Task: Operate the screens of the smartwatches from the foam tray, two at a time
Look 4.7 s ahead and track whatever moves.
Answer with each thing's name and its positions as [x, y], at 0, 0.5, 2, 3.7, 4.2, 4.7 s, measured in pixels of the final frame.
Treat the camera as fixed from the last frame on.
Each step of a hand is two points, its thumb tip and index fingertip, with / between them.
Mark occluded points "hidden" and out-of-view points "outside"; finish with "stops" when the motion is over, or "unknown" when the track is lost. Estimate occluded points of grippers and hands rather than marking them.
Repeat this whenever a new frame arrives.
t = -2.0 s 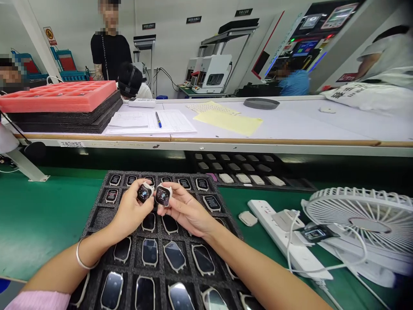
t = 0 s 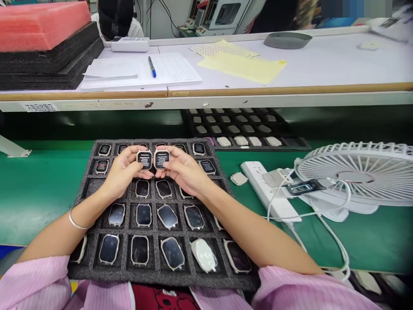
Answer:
silver square smartwatch body: [145, 159] [145, 160] [145, 162] hidden [140, 73] [148, 79]
silver square smartwatch body: [161, 159] [162, 159] [162, 160] hidden [191, 74] [191, 78]

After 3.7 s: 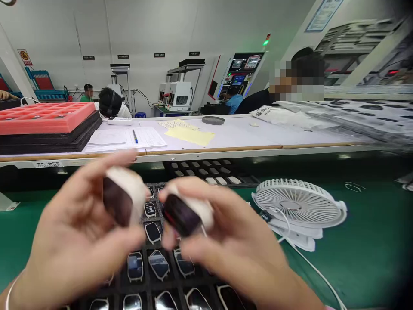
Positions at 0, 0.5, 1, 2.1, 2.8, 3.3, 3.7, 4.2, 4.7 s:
silver square smartwatch body: [124, 198] [130, 153] [134, 156] [135, 206] [134, 212] [133, 212] [132, 214] [137, 218] [137, 217]
silver square smartwatch body: [187, 214] [156, 153] [155, 156] [159, 204] [152, 210] [151, 209] [151, 210] [154, 212] [153, 212]
left hand: [144, 218]/[131, 151] [143, 161]/[130, 135] [135, 157]/[133, 137] [132, 204]/[135, 187] [141, 221]/[134, 194] [140, 221]/[134, 198] [139, 220]/[134, 203] [138, 217]/[139, 205] [137, 219]/[139, 203]
right hand: [179, 247]/[167, 188] [161, 141]/[153, 140] [161, 146]/[150, 143] [168, 191]/[152, 190] [152, 218]/[147, 196] [153, 218]/[147, 198] [150, 217]/[146, 198] [148, 214]/[148, 204] [148, 221]/[148, 204]

